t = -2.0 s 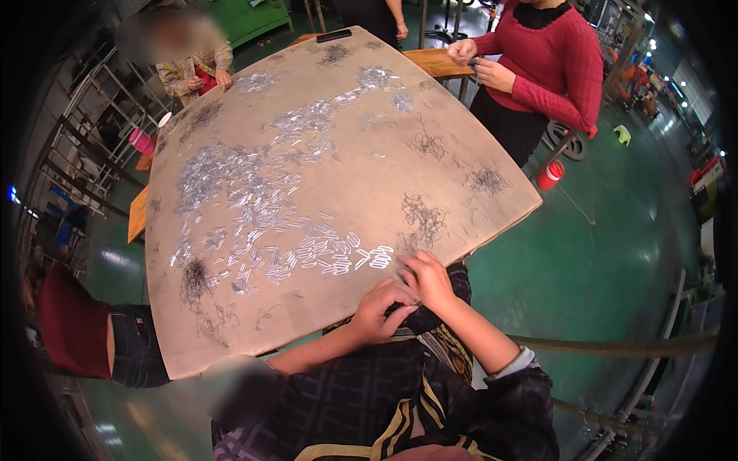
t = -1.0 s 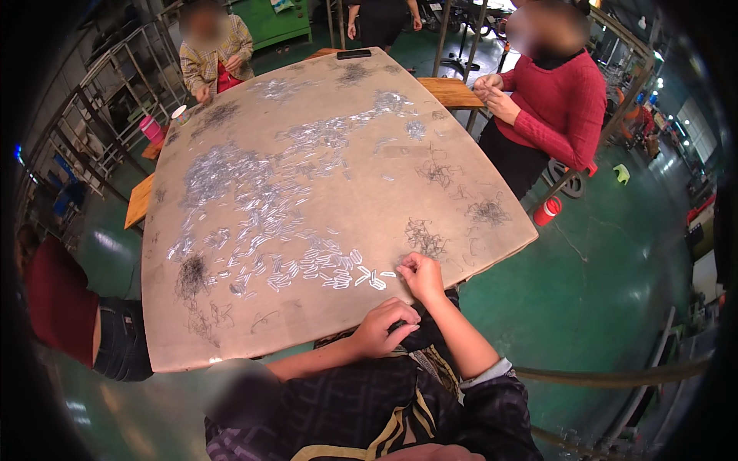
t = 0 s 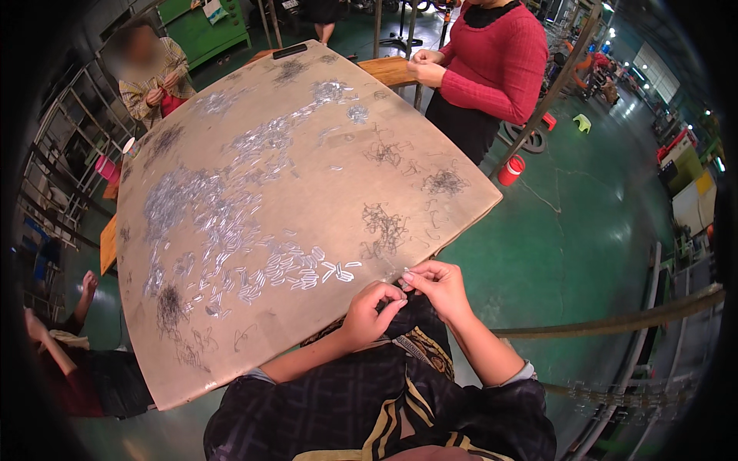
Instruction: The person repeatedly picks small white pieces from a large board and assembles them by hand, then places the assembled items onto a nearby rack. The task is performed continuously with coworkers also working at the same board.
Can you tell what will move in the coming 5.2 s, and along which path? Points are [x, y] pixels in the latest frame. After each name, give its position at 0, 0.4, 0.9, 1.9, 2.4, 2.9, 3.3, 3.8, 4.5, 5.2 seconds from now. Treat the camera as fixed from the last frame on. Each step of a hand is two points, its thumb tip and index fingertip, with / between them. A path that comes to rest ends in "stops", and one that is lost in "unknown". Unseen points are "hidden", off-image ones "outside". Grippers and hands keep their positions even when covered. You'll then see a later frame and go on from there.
small silver metal clip: [406, 274] [401, 283] [404, 291] [411, 287] [418, 276] [409, 276] [403, 281] [404, 287] hidden hidden
thin dark wire hook: hidden hidden hidden hidden [366, 207] [391, 272] [400, 279] [402, 283] [396, 291] hidden
left hand: [401, 302]/[397, 299] [400, 302]/[396, 298] [376, 257]/[380, 247] [375, 205]/[374, 206] [364, 211]/[361, 210] [388, 274]/[385, 272] [399, 284]/[396, 282] [398, 293]/[398, 289] [393, 294]/[393, 290] [388, 317]/[390, 314]
right hand: [405, 275]/[406, 274] [401, 285]/[404, 284] [405, 292]/[410, 289] [414, 290]/[417, 285] [419, 282]/[421, 275] [413, 282]/[414, 275] [407, 287]/[408, 279] [406, 292]/[407, 284] [397, 299]/[399, 293] [379, 276]/[378, 269]

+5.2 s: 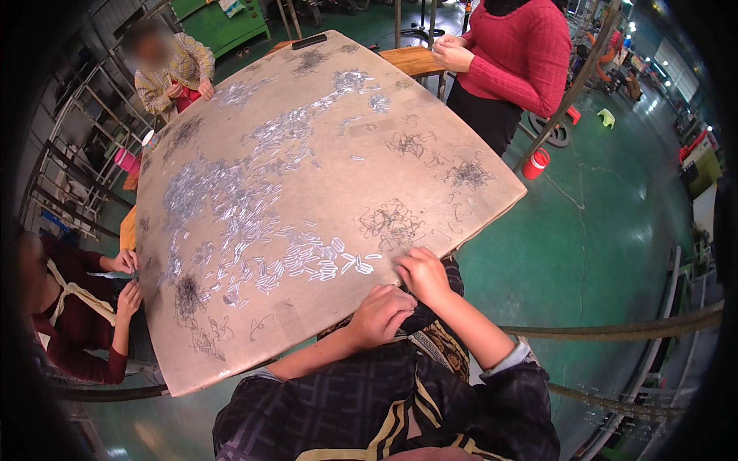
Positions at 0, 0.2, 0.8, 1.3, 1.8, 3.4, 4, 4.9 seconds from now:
chain of metal clips and wire hooks: [414, 309] [412, 311] [413, 304] [416, 297] [414, 294] [408, 296] [409, 301] [392, 308]
small silver metal clip: [372, 256] [371, 256] [400, 261] [416, 278] [417, 279] [411, 282] hidden hidden
thin dark wire hook: hidden hidden hidden hidden hidden [407, 276] [409, 293] hidden
left hand: [406, 312]/[408, 309] [406, 313]/[408, 310] [406, 304]/[408, 301] [410, 295]/[409, 291] [371, 236]/[372, 235] [404, 276]/[403, 273] [404, 298]/[406, 294] [390, 303]/[391, 301]
right hand: [399, 269]/[398, 262] [380, 260]/[378, 257] [402, 267]/[403, 263] [419, 282]/[416, 277] [419, 284]/[421, 279] [414, 289]/[415, 282] [407, 301]/[410, 297] [361, 269]/[361, 264]

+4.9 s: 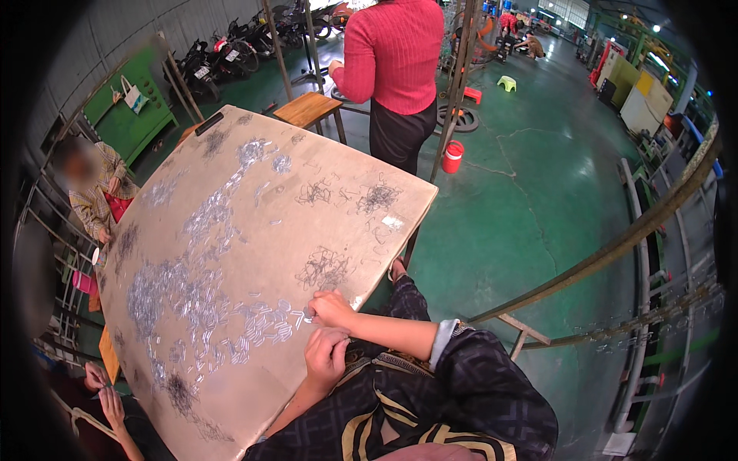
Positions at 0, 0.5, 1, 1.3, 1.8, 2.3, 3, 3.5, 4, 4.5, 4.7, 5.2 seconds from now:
chain of metal clips and wire hooks: [347, 342] [354, 334] [367, 323] [367, 325] [366, 320] [374, 307] [381, 310] [395, 310] [417, 308] [421, 315] [430, 319] [519, 297]
small silver metal clip: [309, 319] [334, 292] [361, 302] [360, 308] [363, 299] [377, 280] [387, 274] [404, 274] [415, 267] [436, 263] [444, 263] hidden
thin dark wire hook: hidden hidden hidden hidden hidden [312, 241] [379, 265] [403, 269] [415, 262] [437, 258] [445, 257] [575, 228]
left hand: [345, 339]/[344, 337] [351, 332]/[350, 330] [362, 321]/[359, 318] [363, 323]/[359, 319] [311, 250]/[311, 251] [306, 246]/[307, 246] [376, 269]/[371, 269] [398, 269]/[395, 268] [410, 263]/[408, 262] [431, 262]/[431, 260] [439, 261]/[440, 259] [414, 274]/[412, 264]
right hand: [316, 319]/[314, 315] [332, 298]/[334, 299] [361, 302]/[363, 304] [363, 311]/[364, 306] [366, 302]/[368, 296] [379, 286]/[381, 280] [389, 280]/[392, 274] [403, 278]/[405, 272] [416, 270]/[419, 265] [432, 267]/[435, 258] [441, 265]/[443, 258] [571, 233]/[575, 232]

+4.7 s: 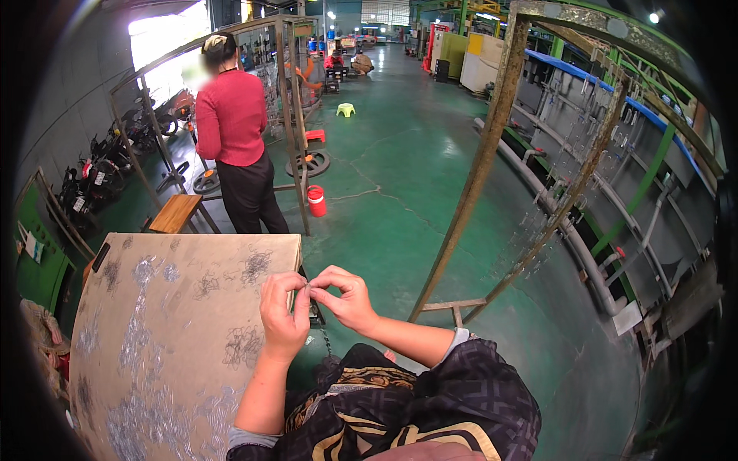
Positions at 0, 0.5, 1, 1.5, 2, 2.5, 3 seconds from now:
chain of metal clips and wire hooks: [324, 337] [372, 280] [503, 182] [560, 157] [573, 145] [574, 138] [569, 138]
thin dark wire hook: [307, 284] [387, 204] [517, 79] [578, 41] [582, 32] hidden hidden
left hand: [302, 288]/[299, 286] [298, 310]/[290, 303] [287, 337]/[279, 330] [283, 342]/[275, 335] [288, 342]/[280, 336] stops
right hand: [310, 291]/[309, 286] [386, 209]/[388, 207] [516, 83]/[515, 83] [577, 39]/[580, 44] [584, 29]/[586, 35] [583, 30]/[585, 36] [576, 32]/[578, 38]

